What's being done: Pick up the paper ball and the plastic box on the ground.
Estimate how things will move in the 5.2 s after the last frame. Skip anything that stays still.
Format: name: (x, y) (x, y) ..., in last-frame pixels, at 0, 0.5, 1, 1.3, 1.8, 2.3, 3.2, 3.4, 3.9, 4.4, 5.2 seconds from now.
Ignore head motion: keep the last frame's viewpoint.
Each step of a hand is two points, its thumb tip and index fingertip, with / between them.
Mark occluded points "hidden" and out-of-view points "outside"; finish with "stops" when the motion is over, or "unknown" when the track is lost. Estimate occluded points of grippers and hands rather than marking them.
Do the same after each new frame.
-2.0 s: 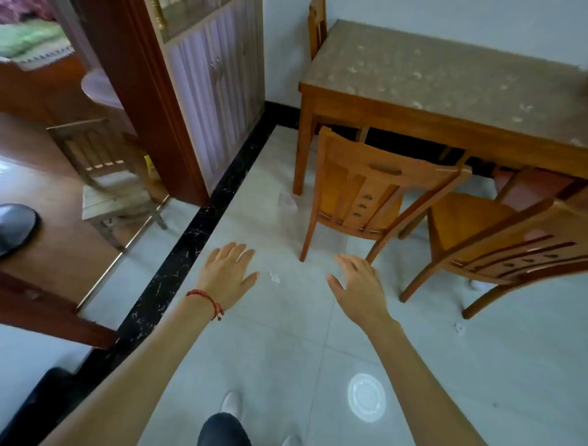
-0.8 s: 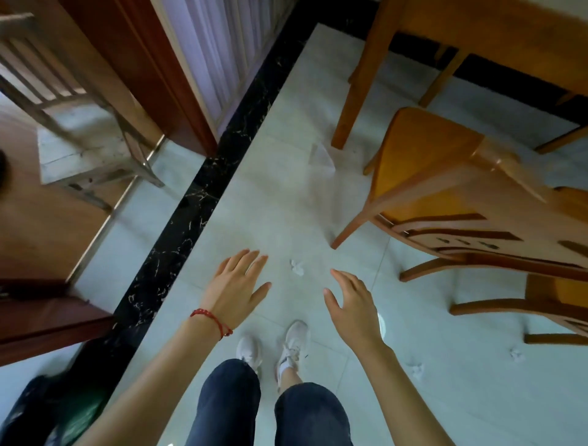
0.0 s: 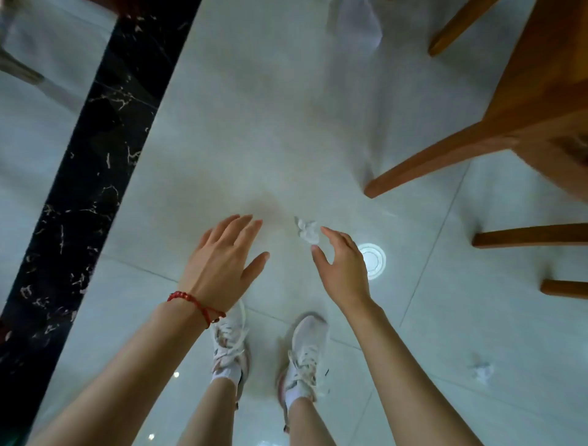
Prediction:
crumpled white paper ball: (308, 230) (308, 230) (304, 228) (299, 229) (311, 148) hidden outside outside outside (400, 47) (408, 5)
translucent plastic box: (360, 26) (360, 26) (360, 26) (360, 26) (360, 26) (360, 26) (360, 26) (360, 26) (360, 26) (367, 33) outside
left hand: (264, 253)/(256, 221) (270, 241)/(261, 223) (262, 248)/(255, 231) (255, 257)/(249, 233) (168, 204)/(167, 141) unknown
right hand: (313, 245)/(321, 227) (301, 232)/(311, 216) (303, 232)/(305, 230) (290, 234)/(290, 240) (285, 162)/(285, 169) unknown

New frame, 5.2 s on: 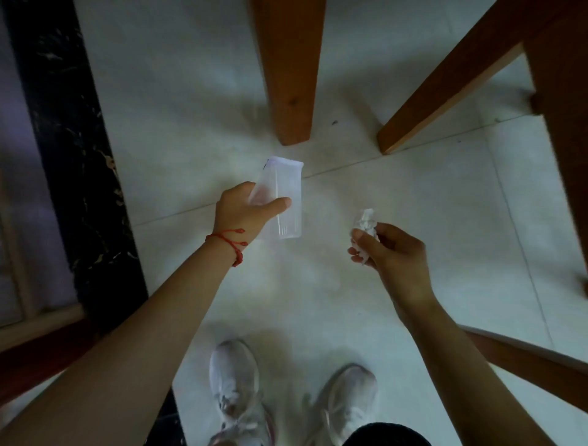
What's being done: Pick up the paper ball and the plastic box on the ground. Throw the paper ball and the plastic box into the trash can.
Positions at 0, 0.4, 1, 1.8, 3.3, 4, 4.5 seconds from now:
translucent plastic box: (280, 196) (214, 235) hidden hidden hidden hidden hidden
left hand: (286, 197)/(268, 205) (226, 239)/(190, 262) unknown
right hand: (353, 231)/(352, 231) (367, 291)/(363, 292) unknown

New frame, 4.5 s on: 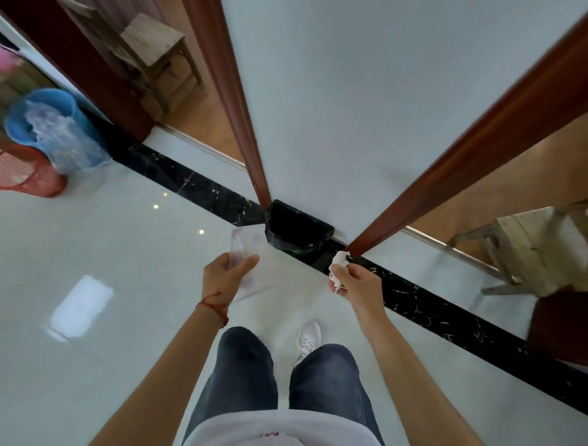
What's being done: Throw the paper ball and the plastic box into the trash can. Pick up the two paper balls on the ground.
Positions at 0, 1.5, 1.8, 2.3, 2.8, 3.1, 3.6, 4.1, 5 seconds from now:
crumpled white paper ball: (339, 266) (306, 209) (305, 209) (292, 206) (272, 192) (272, 192) hidden hidden hidden
translucent plastic box: (250, 262) (282, 226) (289, 217) hidden hidden hidden hidden hidden hidden
left hand: (256, 255)/(244, 267) (284, 210)/(275, 221) (278, 215)/(276, 222) (270, 226)/(270, 215) (265, 220)/(266, 210) (264, 216)/(265, 204) (266, 230)/(270, 211) (325, 308)/(338, 278) outside
right hand: (330, 269)/(331, 283) (317, 243)/(313, 244) (314, 241)/(310, 243) (297, 230)/(294, 237) (297, 227)/(300, 230) (295, 232)/(309, 225) (303, 254)/(324, 243) (352, 363)/(388, 356) outside

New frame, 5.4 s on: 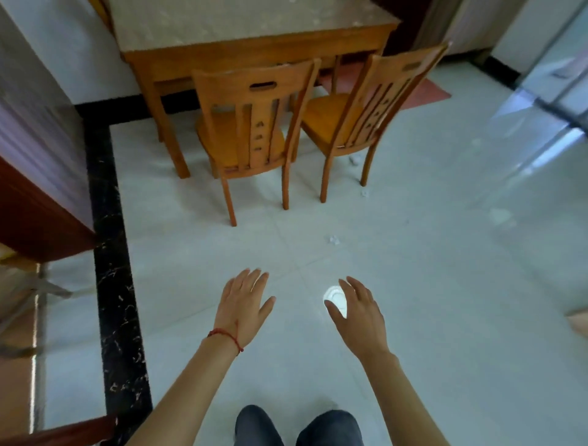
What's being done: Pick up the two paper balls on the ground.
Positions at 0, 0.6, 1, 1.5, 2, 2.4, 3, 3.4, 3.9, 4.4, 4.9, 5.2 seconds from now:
left hand: (273, 292)/(265, 268) (401, 269)/(390, 248) (428, 225)/(421, 209) (446, 177)/(439, 166) (459, 156)/(446, 147) (433, 143)/(418, 137) (412, 139)/(397, 137) (399, 158)/(386, 157) (371, 194)/(360, 193) (348, 221)/(339, 221) (339, 237)/(329, 237) (338, 238)/(333, 237)
right hand: (328, 298)/(341, 277) (457, 289)/(467, 272) (476, 244)/(485, 235) (488, 190)/(495, 185) (504, 159)/(503, 153) (468, 138)/(463, 133) (439, 130)/(432, 126) (421, 147)/(414, 144) (392, 177)/(386, 173) (367, 203)/(362, 199) (359, 218)/(352, 214) (360, 217)/(354, 213)

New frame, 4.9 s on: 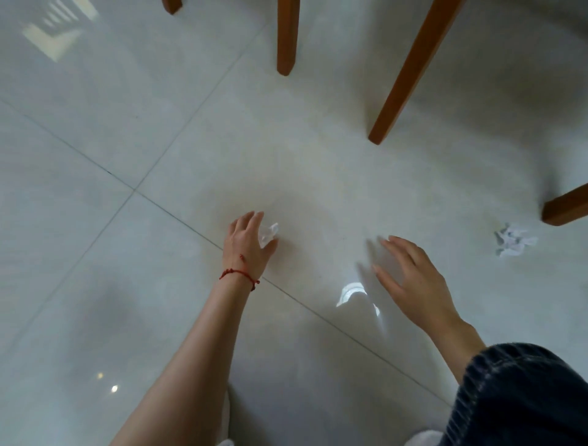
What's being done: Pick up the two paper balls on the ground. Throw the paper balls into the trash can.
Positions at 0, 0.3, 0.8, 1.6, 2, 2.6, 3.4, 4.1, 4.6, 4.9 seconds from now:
crumpled white paper ball: (268, 235) (275, 235) (343, 240) (393, 249) (364, 248) (325, 238) hidden hidden hidden hidden
crumpled white paper ball: (513, 240) (513, 240) (513, 240) (490, 241) (446, 256) (509, 231) hidden hidden hidden hidden
left hand: (273, 239)/(259, 213) (276, 239)/(273, 226) (343, 236)/(344, 234) (391, 242)/(395, 250) (363, 245)/(367, 246) (331, 232)/(333, 226) unknown
right hand: (376, 266)/(383, 238) (386, 269)/(393, 242) (448, 261)/(458, 240) (488, 242)/(481, 232) (431, 261)/(434, 252) (483, 238)/(489, 219) unknown

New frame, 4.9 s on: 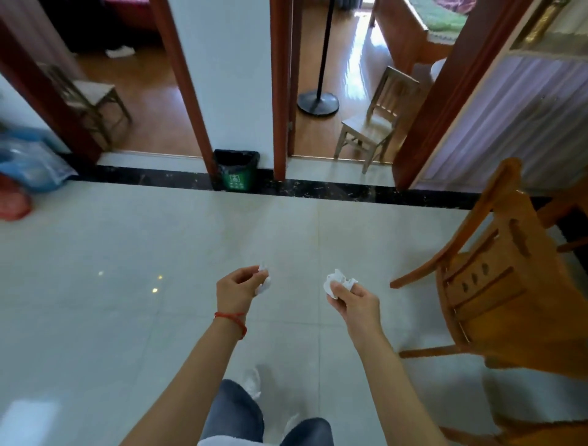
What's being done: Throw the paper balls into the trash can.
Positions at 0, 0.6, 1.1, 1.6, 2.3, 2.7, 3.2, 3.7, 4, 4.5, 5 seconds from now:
crumpled white paper ball: (263, 280) (200, 189) (202, 132) (205, 96) (208, 108) (218, 127) (231, 131) hidden hidden hidden hidden
crumpled white paper ball: (338, 283) (261, 188) (254, 130) (244, 92) (240, 107) (243, 127) (247, 131) (241, 137) (232, 135) hidden hidden
left hand: (266, 270)/(265, 269) (202, 184)/(202, 183) (203, 128)/(203, 127) (206, 95)/(204, 90) (209, 106)/(209, 106) (219, 127)/(218, 124) (225, 129)/(223, 133) (221, 139)/(219, 138) (218, 139)/(216, 137) (218, 124)/(215, 122) (219, 87)/(215, 85)
right hand: (329, 283)/(330, 282) (255, 189)/(254, 189) (247, 130)/(248, 130) (240, 93)/(240, 91) (238, 108)/(237, 108) (242, 129)/(241, 126) (245, 132)/(246, 130) (238, 137)/(238, 136) (235, 135)/(238, 142) (238, 119)/(243, 118) (240, 86)/(246, 85)

